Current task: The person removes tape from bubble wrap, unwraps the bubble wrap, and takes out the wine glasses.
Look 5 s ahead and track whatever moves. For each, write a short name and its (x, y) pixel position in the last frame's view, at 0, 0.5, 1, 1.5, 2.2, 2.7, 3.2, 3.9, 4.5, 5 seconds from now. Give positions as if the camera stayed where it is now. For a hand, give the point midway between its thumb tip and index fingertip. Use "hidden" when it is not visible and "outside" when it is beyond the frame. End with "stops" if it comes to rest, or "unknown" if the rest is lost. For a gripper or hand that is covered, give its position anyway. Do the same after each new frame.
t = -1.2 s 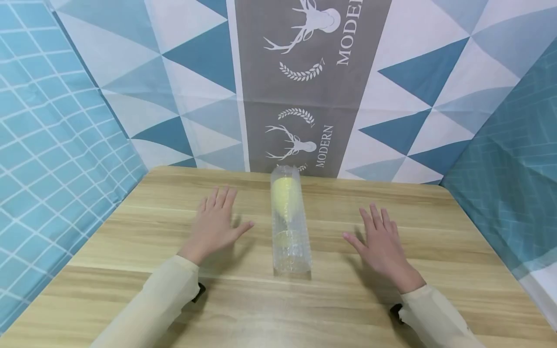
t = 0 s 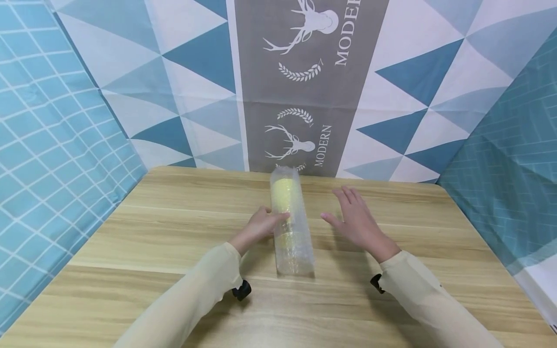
clear bubble wrap sheet: (292, 222) (292, 240) (296, 259) stops
yellow plastic wine glass: (286, 206) (287, 220) (290, 236) (290, 236) (292, 238) stops
left hand: (275, 214) (276, 233) (280, 253) stops
right hand: (325, 203) (316, 207) (305, 212) (287, 222) (285, 226) (285, 223) (284, 221) (290, 219) (301, 215) (309, 219)

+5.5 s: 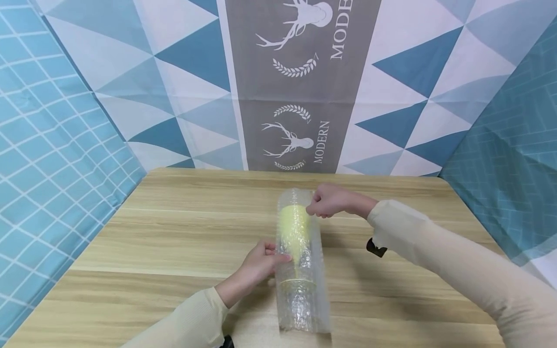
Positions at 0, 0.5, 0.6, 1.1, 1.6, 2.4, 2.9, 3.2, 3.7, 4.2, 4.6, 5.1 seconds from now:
clear bubble wrap sheet: (301, 261) (308, 262) (310, 262) (317, 264) (319, 267) (320, 267) (319, 267) (320, 267) (321, 268) (317, 251) (314, 253) (299, 256)
yellow plastic wine glass: (295, 236) (294, 235) (294, 236) (295, 236) (295, 236) (295, 236) (296, 237) (295, 237) (296, 237) (293, 225) (308, 228) (318, 228)
left hand: (280, 256) (277, 257) (277, 256) (278, 256) (279, 257) (280, 258) (279, 258) (279, 259) (280, 258) (274, 238) (296, 220) (248, 231)
right hand: (314, 211) (335, 217) (341, 219) (361, 231) (363, 242) (362, 237) (335, 248) (339, 253) (340, 260) (334, 247) stops

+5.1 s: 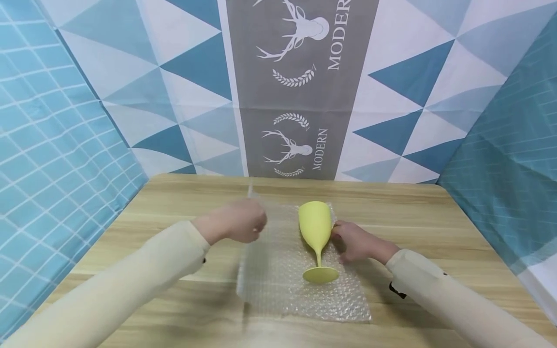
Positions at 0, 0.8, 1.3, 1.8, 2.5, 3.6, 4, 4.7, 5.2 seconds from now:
clear bubble wrap sheet: (298, 260) (283, 254) (282, 238) stops
yellow plastic wine glass: (317, 235) (317, 235) (312, 218) (310, 218) (309, 218) (306, 219) (307, 206) (339, 177) (377, 170)
left hand: (247, 235) (223, 252) (225, 238) stops
right hand: (331, 253) (329, 249) (327, 235) (324, 228) (306, 206) (295, 205) (297, 194) (338, 164) (378, 159)

